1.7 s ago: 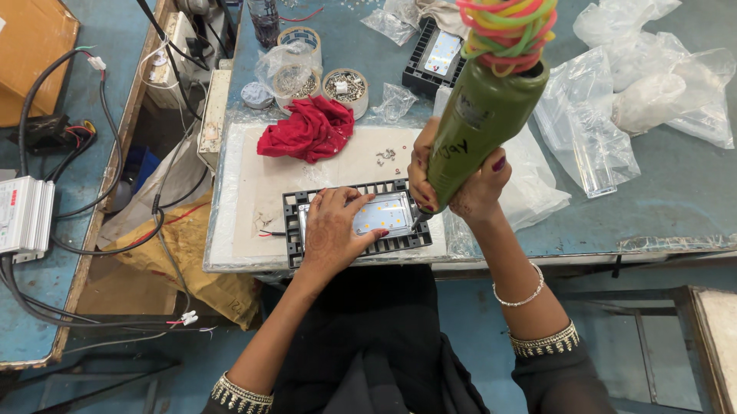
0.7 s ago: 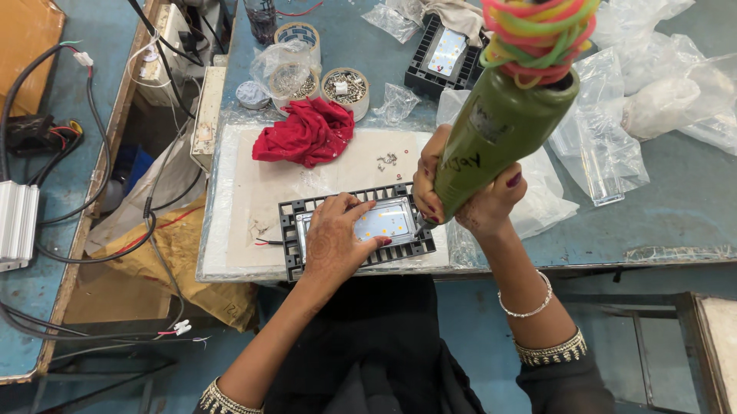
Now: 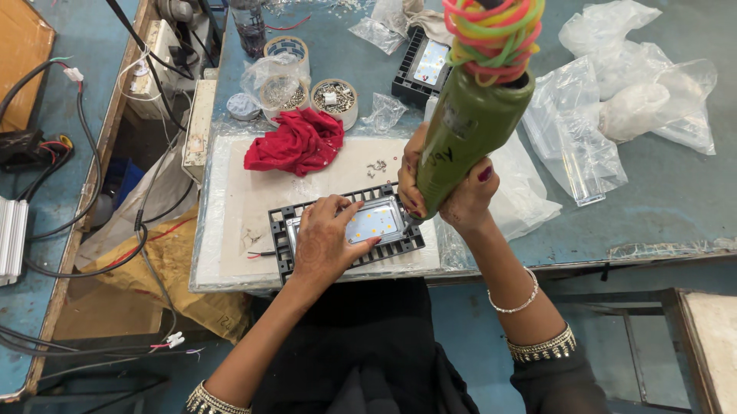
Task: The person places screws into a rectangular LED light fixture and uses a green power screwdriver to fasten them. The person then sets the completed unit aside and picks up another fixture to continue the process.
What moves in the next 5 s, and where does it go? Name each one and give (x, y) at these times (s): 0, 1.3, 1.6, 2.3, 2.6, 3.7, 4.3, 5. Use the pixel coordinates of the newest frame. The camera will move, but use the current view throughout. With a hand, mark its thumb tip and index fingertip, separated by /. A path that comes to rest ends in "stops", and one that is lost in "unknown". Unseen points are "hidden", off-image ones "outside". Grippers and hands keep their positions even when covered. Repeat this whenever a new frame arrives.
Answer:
green power screwdriver: (470, 132) (442, 48) (357, 55) (311, 76) (304, 68) (395, 55) (388, 126) (384, 130)
black rectangular LED light fixture: (346, 231) (352, 226) (354, 225) (355, 225) (356, 224) (365, 222) stops
left hand: (375, 244)/(361, 204) (356, 256)/(341, 228) (352, 252)/(343, 228) (361, 258)/(354, 226) (358, 256)/(352, 225) (331, 231)/(283, 199) (338, 229)/(293, 192) (340, 228)/(295, 197)
right hand: (503, 155)/(420, 167) (473, 72)/(401, 91) (392, 83)/(329, 105) (339, 89)/(295, 124) (328, 88)/(288, 112) (435, 78)/(361, 99) (430, 162)/(340, 170) (434, 165)/(335, 168)

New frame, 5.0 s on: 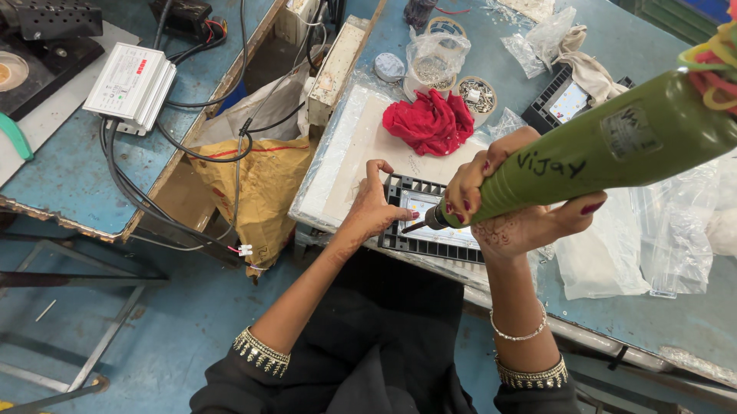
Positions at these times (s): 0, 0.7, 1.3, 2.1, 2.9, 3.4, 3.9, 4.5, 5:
green power screwdriver: (585, 155) (564, 155) (631, 168) (650, 163) (654, 178) (648, 188) (684, 115) (587, 91) (578, 92)
left hand: (417, 217)/(386, 169) (414, 214)/(379, 171) (427, 220)/(419, 166) (429, 215)/(416, 173) (426, 218)/(412, 174) (426, 220)/(412, 176) stops
right hand: (624, 208)/(502, 167) (606, 200)/(481, 177) (675, 222)/(550, 183) (682, 220)/(556, 183) (683, 227)/(573, 191) (693, 232)/(558, 206) (715, 162)/(588, 139) (619, 122)/(521, 121) (629, 116)/(516, 128)

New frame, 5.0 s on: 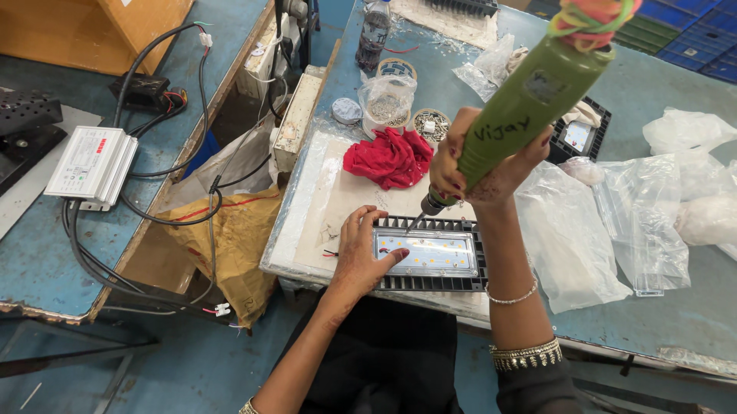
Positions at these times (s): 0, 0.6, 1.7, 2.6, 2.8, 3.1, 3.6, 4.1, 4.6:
green power screwdriver: (516, 117) (560, 120) (566, 117) (599, 137) (597, 137) (591, 139) (593, 148) (576, 131) (575, 140)
left hand: (406, 255)/(383, 215) (411, 251)/(394, 213) (425, 253)/(410, 224) (421, 251)/(405, 223) (421, 251)/(405, 223) (421, 252)/(405, 224) (417, 251)/(403, 223) (428, 236)/(407, 207) (424, 232)/(409, 225)
right hand: (565, 134)/(468, 156) (607, 136)/(514, 148) (609, 134)/(516, 148) (642, 156)/(544, 158) (640, 156)/(543, 159) (619, 163)/(543, 152) (538, 161)/(545, 152) (524, 155)/(530, 143) (519, 165)/(523, 159)

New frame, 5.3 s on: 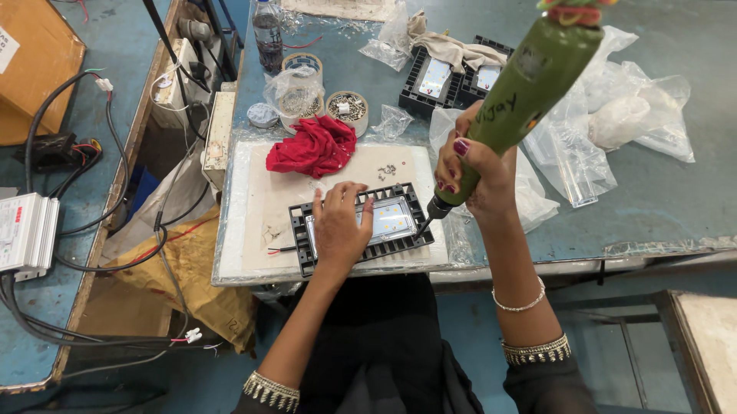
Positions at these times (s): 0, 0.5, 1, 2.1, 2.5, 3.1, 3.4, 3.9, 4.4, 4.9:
green power screwdriver: (518, 103) (438, 89) (419, 99) (508, 102) (513, 110) (491, 118) (491, 122) (479, 120) (510, 113) (510, 113)
left hand: (376, 202)/(367, 188) (413, 227)/(417, 206) (398, 230)/(405, 216) (376, 193)/(361, 174) (434, 237)/(445, 218) (432, 225)/(421, 206) (425, 219)/(408, 196) (436, 220)/(424, 195) (368, 201)/(345, 192) (367, 203)/(346, 198)
right hand: (465, 145)/(462, 131) (395, 137)/(395, 132) (381, 149)/(379, 141) (554, 116)/(459, 146) (555, 124)/(464, 149) (527, 138)/(440, 151) (515, 150)/(438, 148) (508, 147)/(435, 144) (536, 136)/(471, 135) (547, 132)/(470, 138)

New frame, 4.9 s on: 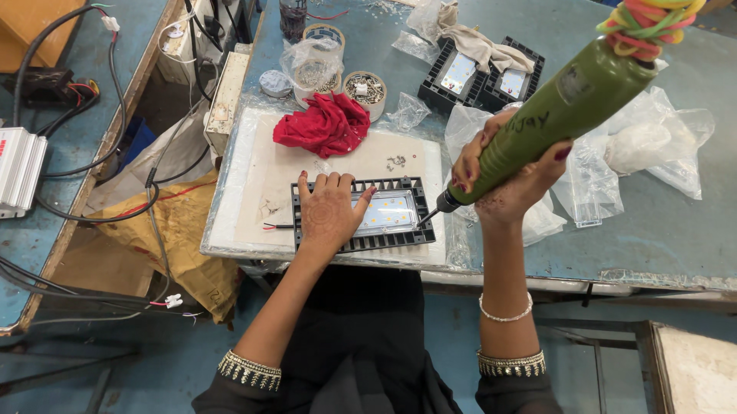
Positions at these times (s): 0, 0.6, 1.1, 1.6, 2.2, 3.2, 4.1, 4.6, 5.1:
green power screwdriver: (544, 121) (553, 125) (569, 123) (562, 126) (552, 122) (547, 102) (574, 133) (516, 123) (473, 45)
black rectangular LED light fixture: (363, 216) (362, 220) (362, 218) (363, 218) (364, 219) (363, 212) (333, 191) (340, 197) (351, 206)
left hand: (372, 191)/(350, 183) (370, 195)/(349, 187) (371, 193)/(350, 185) (372, 191)/(351, 185) (372, 192)/(352, 185) (379, 197)/(354, 172) (381, 200)/(323, 136) (371, 185)/(323, 149) (355, 193)/(325, 159)
right hand: (582, 147)/(495, 141) (486, 171)/(484, 158) (487, 146)/(502, 137) (489, 146)/(502, 140) (491, 165)/(490, 150) (481, 154)/(482, 137) (517, 189)/(506, 171) (547, 162)/(469, 139) (512, 62)/(432, 79)

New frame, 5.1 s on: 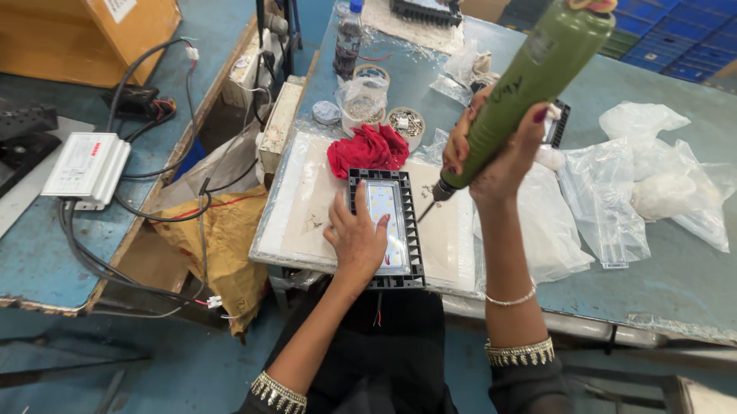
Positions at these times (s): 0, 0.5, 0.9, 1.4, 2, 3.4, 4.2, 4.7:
green power screwdriver: (518, 94) (499, 103) (491, 99) (499, 103) (522, 132) (508, 144) (559, 182) (562, 182)
left hand: (387, 218)/(362, 184) (389, 217)/(386, 190) (389, 218)/(386, 190) (389, 224)/(385, 194) (387, 215)/(383, 185) (387, 217)/(383, 187) (404, 289)/(398, 226) (405, 290)/(400, 227)
right hand: (554, 111)/(477, 120) (522, 117)/(462, 119) (463, 113)/(454, 112) (445, 127)/(455, 122) (460, 154)/(472, 149) (446, 185)/(454, 168) (489, 207)/(503, 189) (492, 205)/(507, 190)

